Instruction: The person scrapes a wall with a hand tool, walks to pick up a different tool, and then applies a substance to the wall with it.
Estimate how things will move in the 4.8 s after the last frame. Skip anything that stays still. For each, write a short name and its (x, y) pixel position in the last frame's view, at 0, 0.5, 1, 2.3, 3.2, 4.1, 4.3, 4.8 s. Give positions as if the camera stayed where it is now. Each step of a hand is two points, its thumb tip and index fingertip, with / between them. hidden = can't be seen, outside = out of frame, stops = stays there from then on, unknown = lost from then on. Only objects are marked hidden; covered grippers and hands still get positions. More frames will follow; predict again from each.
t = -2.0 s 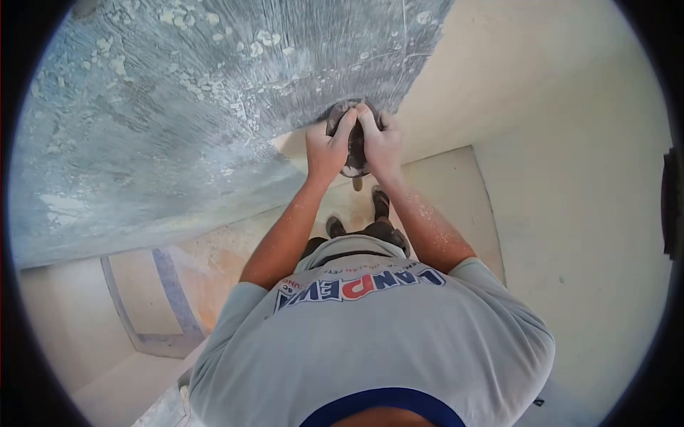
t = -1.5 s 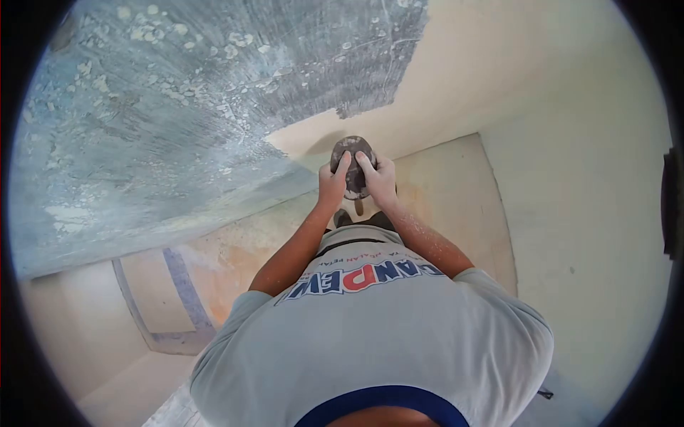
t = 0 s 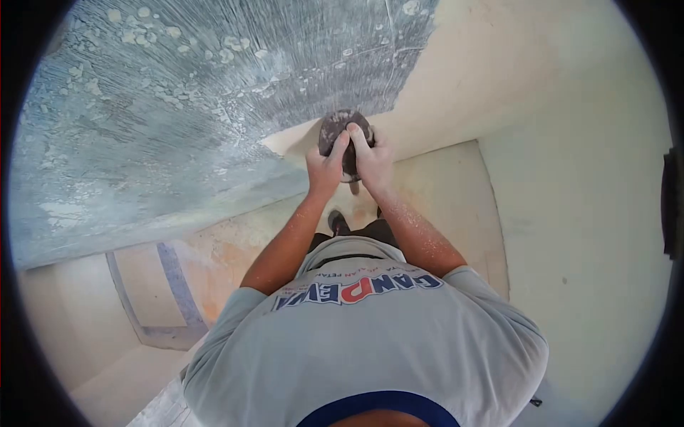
oval metal trowel with wooden handle: (348, 147) (351, 170) (343, 157) (341, 188) (407, 252) (445, 304) (450, 318) (413, 389)
left hand: (344, 141)/(346, 142) (347, 153)/(345, 148) (340, 145)/(342, 146) (329, 176)/(342, 175) (345, 252)/(351, 244) (476, 368)/(465, 363) (472, 396)/(469, 391) (469, 403)/(468, 403)
right hand: (354, 133)/(353, 138) (353, 144)/(357, 153) (349, 138)/(350, 149) (350, 205)/(350, 195) (413, 265)/(411, 259) (455, 315)/(456, 305) (459, 332)/(451, 320) (434, 393)/(423, 377)

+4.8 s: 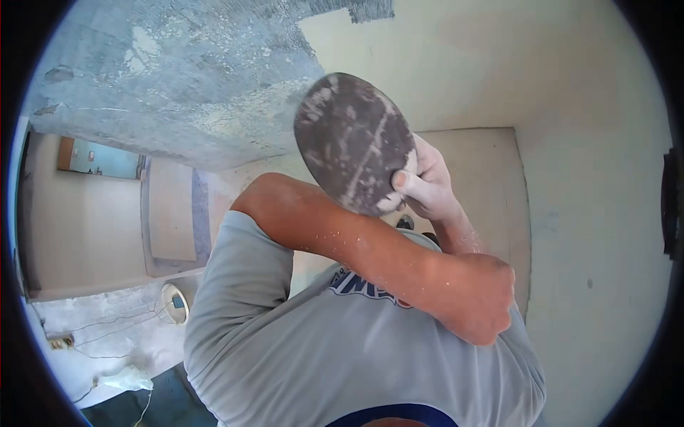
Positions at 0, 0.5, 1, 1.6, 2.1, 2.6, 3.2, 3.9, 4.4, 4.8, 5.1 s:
oval metal trowel with wooden handle: (356, 147) (355, 148) (348, 139) (378, 133) (372, 142) (428, 120) (364, 47) outside outside outside outside
left hand: (464, 307)/(464, 308) (463, 299)/(463, 296) (475, 280)/(475, 272) (480, 256)/(475, 243) (489, 267)/(484, 252) (428, 135)/(428, 138) (344, 46)/(366, 53) outside outside (331, 1)/(340, 2) outside
right hand: (390, 175)/(374, 139) (376, 174)/(362, 148) (373, 165)/(364, 145) (397, 145)/(385, 135) (402, 172)/(392, 156) (440, 138)/(437, 130) (368, 47)/(370, 49) outside outside outside outside

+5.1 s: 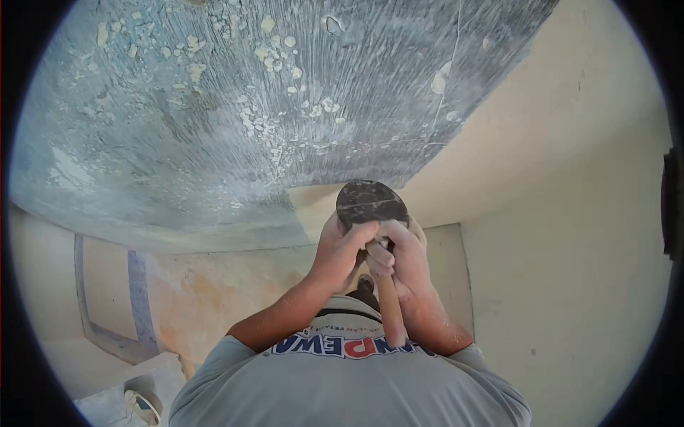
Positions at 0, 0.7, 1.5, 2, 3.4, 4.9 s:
oval metal trowel with wooden handle: (372, 209) (363, 210) (368, 215) (369, 219) (368, 216) (359, 220)
left hand: (368, 221)/(373, 213) (361, 219)/(366, 217) (360, 222)/(365, 219) (361, 224)/(366, 223) (357, 220)/(363, 222) (381, 231)/(377, 240)
right hand: (379, 222)/(382, 226) (363, 216)/(368, 220) (374, 229)/(376, 232) (372, 230)/(375, 234) (368, 227)/(370, 228) (364, 223)/(362, 228)

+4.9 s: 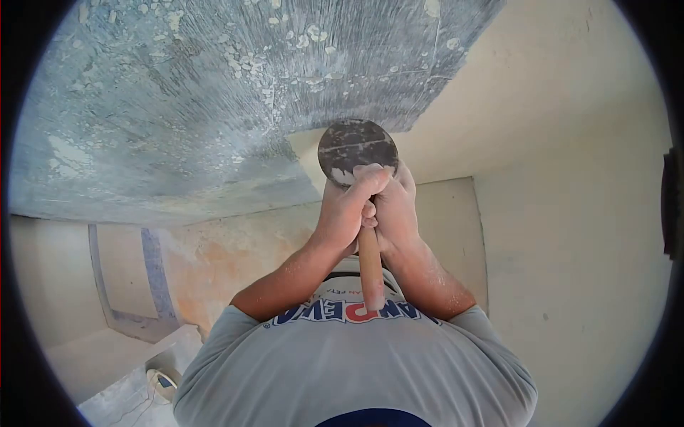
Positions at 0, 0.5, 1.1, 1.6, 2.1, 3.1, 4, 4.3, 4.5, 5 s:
oval metal trowel with wooden handle: (358, 154) (353, 153) (355, 159) (355, 158) (353, 158) (358, 151) (347, 155) stops
left hand: (382, 164)/(379, 175) (368, 158)/(364, 175) (371, 168)/(366, 183) (371, 164)/(368, 182) (367, 163)/(359, 184) (372, 157)/(371, 171) (359, 165)/(358, 178) (361, 160)/(352, 184) (352, 149)/(347, 169) (353, 150)/(350, 168)
right hand: (365, 158)/(363, 163) (359, 159)/(357, 163) (354, 173)/(356, 175) (360, 167)/(356, 168) (355, 169)/(354, 172) (362, 167)/(359, 166) (349, 172)/(349, 176) (348, 168)/(347, 174) (345, 155)/(346, 160) (341, 157)/(342, 157)

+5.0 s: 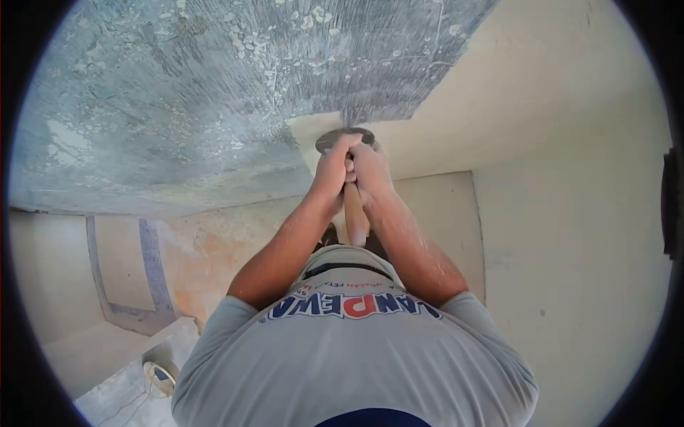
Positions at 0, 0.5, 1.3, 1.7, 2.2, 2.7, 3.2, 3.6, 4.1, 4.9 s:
left hand: (355, 133)/(352, 151) (357, 148)/(355, 165) (356, 148)/(356, 163) (362, 152)/(356, 172) (358, 154)/(354, 167) (362, 151)/(357, 169) (364, 147)/(358, 163) (365, 143)/(359, 159) (370, 147)/(360, 169) (362, 149)/(360, 163)
right hand: (343, 140)/(343, 140) (348, 152)/(348, 156) (347, 150)/(346, 152) (351, 154)/(352, 156) (348, 156)/(347, 163) (354, 152)/(353, 157) (353, 150)/(353, 153) (352, 148)/(352, 151) (354, 152)/(356, 159) (351, 150)/(352, 157)

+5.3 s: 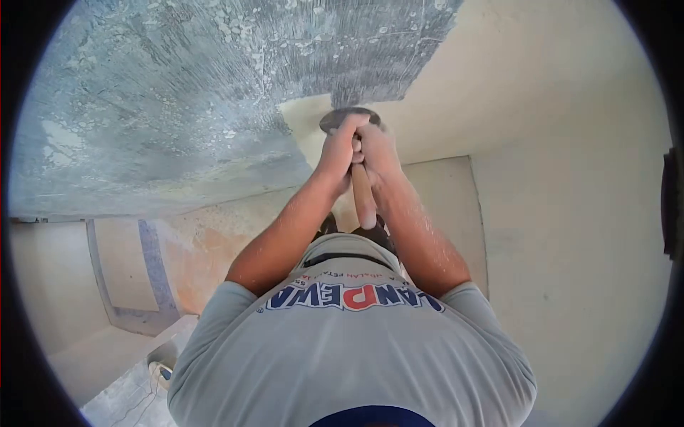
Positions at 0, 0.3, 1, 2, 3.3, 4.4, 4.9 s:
oval metal trowel with wooden handle: (348, 117) (357, 115) (356, 214) (345, 159) (325, 105) stops
left hand: (360, 118)/(356, 136) (371, 119)/(369, 136) (347, 212)/(355, 215) (359, 173)/(371, 170) (321, 108)/(344, 104) (322, 125)/(343, 120) (320, 126)/(337, 127)
right hand: (356, 129)/(358, 132) (362, 128)/(360, 135) (364, 229)/(371, 208) (368, 191)/(359, 160) (325, 153)/(339, 117) (334, 146)/(342, 156) (337, 143)/(341, 153)

